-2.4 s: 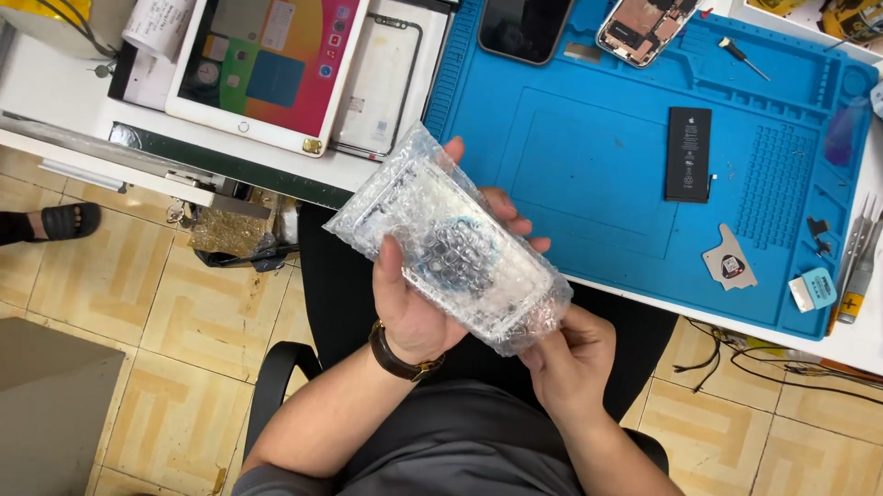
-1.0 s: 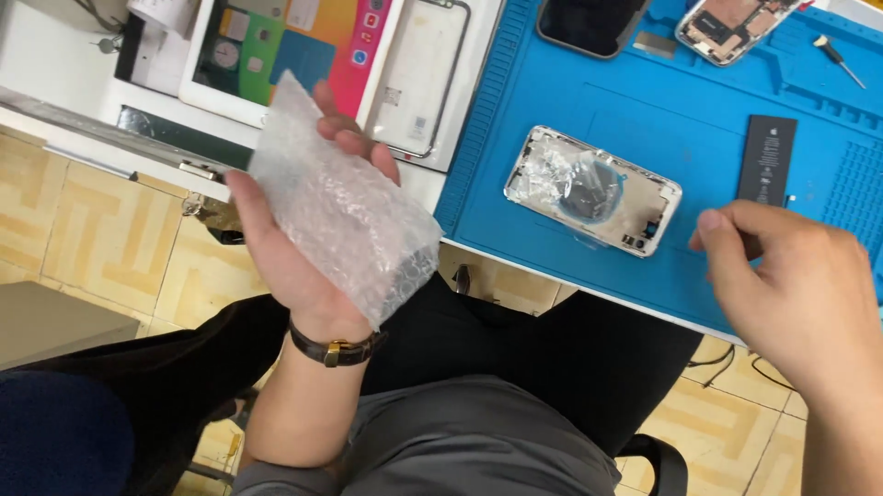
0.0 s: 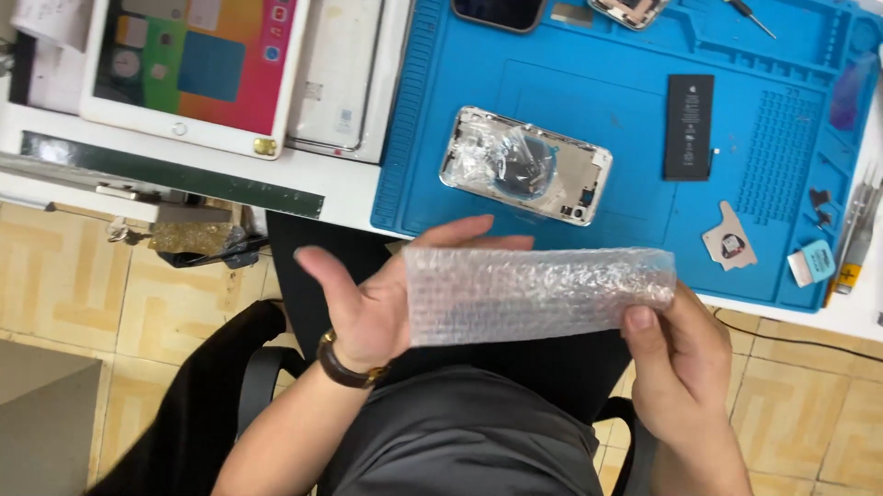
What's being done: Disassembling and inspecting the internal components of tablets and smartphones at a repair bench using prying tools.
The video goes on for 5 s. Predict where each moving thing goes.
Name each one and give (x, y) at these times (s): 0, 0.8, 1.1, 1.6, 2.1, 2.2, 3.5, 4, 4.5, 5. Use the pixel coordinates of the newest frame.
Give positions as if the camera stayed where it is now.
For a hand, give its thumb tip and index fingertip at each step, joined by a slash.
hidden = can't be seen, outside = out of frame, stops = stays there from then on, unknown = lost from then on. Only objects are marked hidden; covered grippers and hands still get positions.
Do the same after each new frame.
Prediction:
bubble wrap sleeve: (538, 293) (572, 383) (585, 353) (387, 294) (194, 230) (181, 233) hidden hidden hidden hidden
white desk drawer: (97, 196) (97, 196) (97, 196) (97, 196) (97, 196) (97, 196) (22, 263) (63, 221) (100, 182) (66, 178)
left hand: (311, 266)/(488, 224) (580, 389)/(593, 391) (545, 356)/(527, 340) (338, 317)/(336, 311) (84, 215)/(118, 197) (104, 229)/(110, 216) outside/(1, 278) unknown
right hand: (634, 309)/(611, 303) (648, 372)/(626, 350) (658, 356)/(652, 358) (567, 328)/(566, 342) (542, 305)/(544, 324) (562, 289)/(559, 302) (504, 277)/(502, 278) (827, 276)/(867, 277) (691, 206)/(692, 198) (540, 146)/(537, 143)

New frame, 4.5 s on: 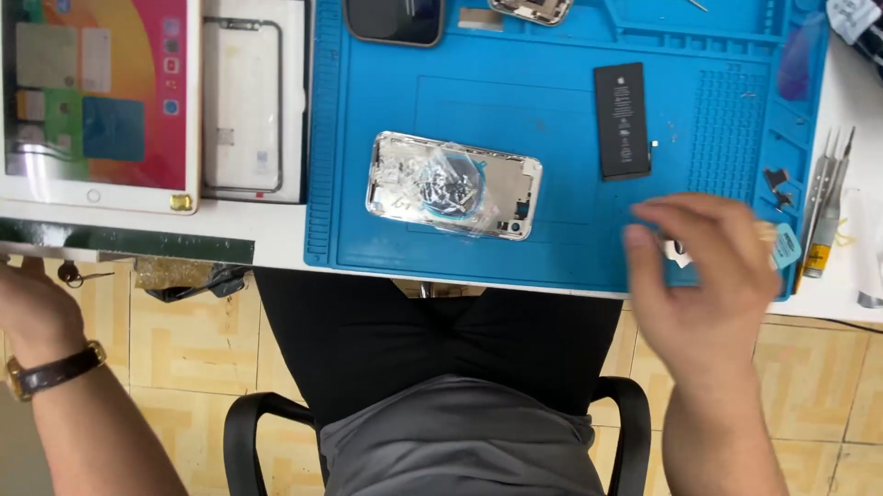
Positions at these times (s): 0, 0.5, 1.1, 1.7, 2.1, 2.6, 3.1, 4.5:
white phone back housing: (454, 186) (454, 186) (454, 186) (451, 187) (477, 207) (479, 204) (418, 206) (360, 192)
clear plastic bag of flex cables: (444, 186) (439, 177) (479, 120) (486, 60) stops
small clear bag with SIM tray: hidden hidden (387, 186) (389, 144) (386, 61) stops
left hand: outside (415, 205)/(402, 133) (427, 234)/(394, 108) (407, 147)/(387, 146) (489, 202)/(488, 134) (477, 189)/(455, 189) (422, 190)/(539, 201) (364, 195)/(387, 210)
right hand: (638, 217)/(637, 210) (470, 170)/(466, 167) (490, 144)/(493, 130) (520, 192)/(528, 148) (541, 171)/(540, 169) (668, 217)/(630, 202) (585, 361)/(562, 353) (478, 373)/(472, 337)

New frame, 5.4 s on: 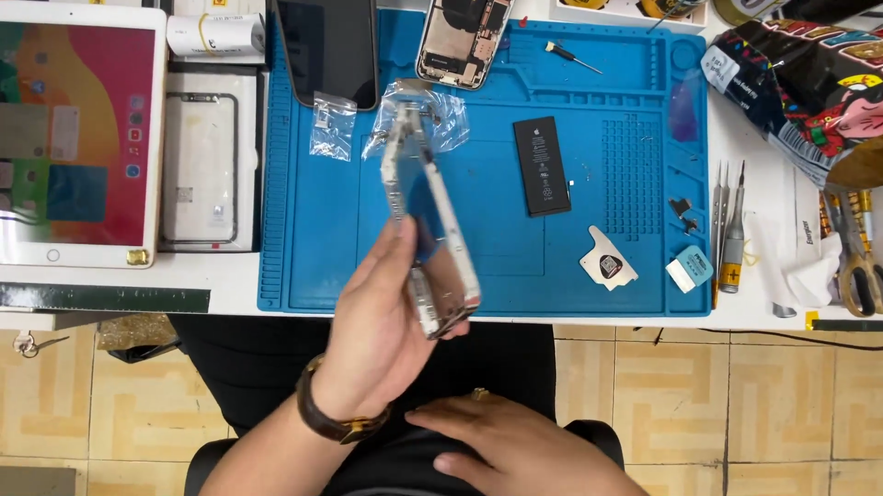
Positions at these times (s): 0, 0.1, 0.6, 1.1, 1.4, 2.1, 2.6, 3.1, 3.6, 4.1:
white phone back housing: (430, 227) (354, 230) (270, 246) (329, 257) (324, 256) (311, 238) stops
opened phone chassis with logic board: (464, 36) (464, 36) (464, 36) outside (529, 121) (465, 254) (455, 262) (445, 240) (461, 240) (462, 248)
left hand: (410, 229)/(431, 232) (337, 238)/(360, 207) (266, 262)/(172, 186) (316, 265)/(238, 180) (311, 265)/(258, 187) (370, 293)/(354, 259) (478, 340)/(480, 314) (455, 318)/(466, 305) (464, 321)/(494, 307) (461, 325)/(477, 310)
right hand: (436, 458)/(404, 416) (470, 443)/(434, 392) (539, 76)/(534, 35) outside (562, 122)/(544, 133) (484, 238)/(510, 266) (541, 312)/(521, 316) (533, 288)/(518, 278) (527, 308)/(514, 295) (503, 299)/(502, 284)

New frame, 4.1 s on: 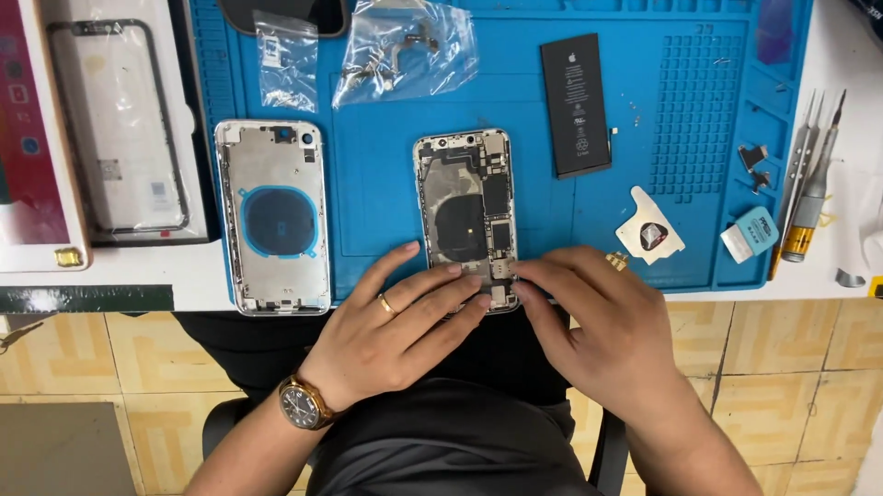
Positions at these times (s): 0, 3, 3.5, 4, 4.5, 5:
opened phone chassis with logic board: (468, 220) (460, 180) (460, 180) (434, 197) (563, 222) (544, 227)

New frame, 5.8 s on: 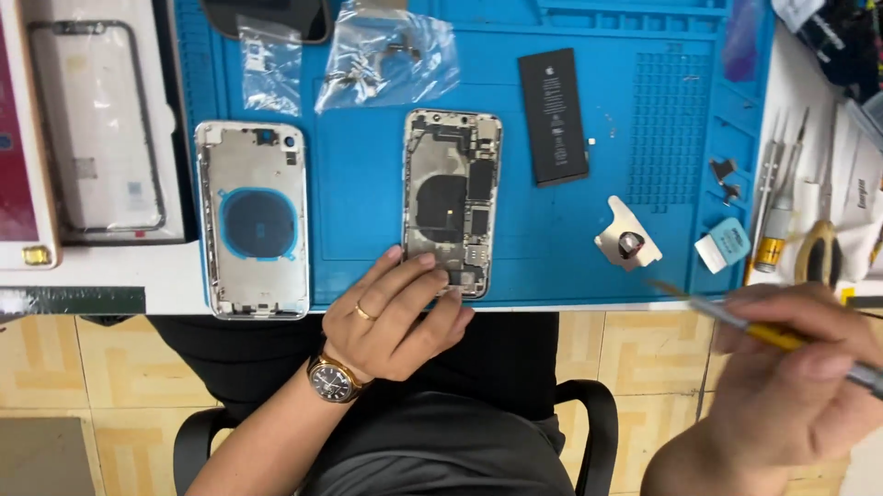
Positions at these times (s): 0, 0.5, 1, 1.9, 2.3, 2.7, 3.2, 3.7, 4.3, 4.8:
opened phone chassis with logic board: (451, 204) (464, 196) (464, 196) (463, 190) (466, 193) (466, 195) (467, 192) (466, 194) (459, 205) (458, 204)
grey and gold precision screwdriver: (766, 332) (567, 314) (611, 286) (578, 248) (582, 246) (587, 241) (563, 257) (539, 273) (473, 249) (477, 247)
left hand: (471, 311)/(458, 295) (457, 364)/(433, 338) (455, 342)/(436, 320) (495, 313)/(487, 235) (499, 314)/(492, 239) (495, 317)/(487, 248) (493, 312)/(483, 246) (487, 309)/(478, 245) (470, 312)/(447, 252) (465, 310)/(443, 250)
right hand: (831, 359)/(752, 310) (560, 312)/(570, 295) (602, 279)/(616, 261) (567, 241)/(567, 238) (571, 242)/(568, 240) (573, 234)/(575, 234) (545, 255)/(550, 246) (488, 271)/(504, 251) (549, 274)/(510, 261) (542, 289)/(495, 260)

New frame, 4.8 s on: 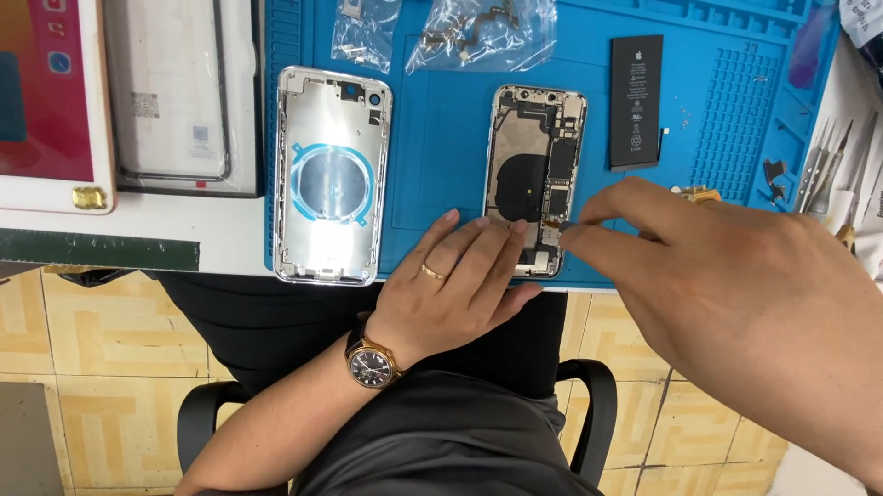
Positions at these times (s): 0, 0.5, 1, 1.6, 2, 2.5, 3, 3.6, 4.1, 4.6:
clear plastic bag of flex cables: (483, 33) (483, 33) (483, 33) (483, 33) (483, 33) (483, 33) (483, 33) (481, 43) (621, 306) (523, 365)
opened phone chassis with logic board: (533, 182) (534, 180) (528, 182) (531, 178) (546, 172) (566, 175) stops
grey and gold precision screwdriver: (560, 226) (564, 221) (547, 225) (556, 221) (621, 219) (715, 28) (772, 66) (799, 220) outside (604, 352)
left hand: (540, 287)/(521, 226) (541, 284)/(523, 221) (537, 281)/(519, 221) (541, 292)/(522, 226) (524, 225)/(528, 170) (610, 104)/(602, 4) (534, 28)/outside outside (689, 309)/(669, 292) (545, 369)/(541, 363)
right hand: (626, 271)/(580, 239) (586, 275)/(580, 209) (602, 281)/(569, 217) (601, 286)/(574, 216) (653, 273)/(634, 220) (678, 26)/(684, 8) (737, 64)/(738, 36) (779, 224)/(797, 190) (830, 388)/(797, 389) (576, 346)/(558, 334)

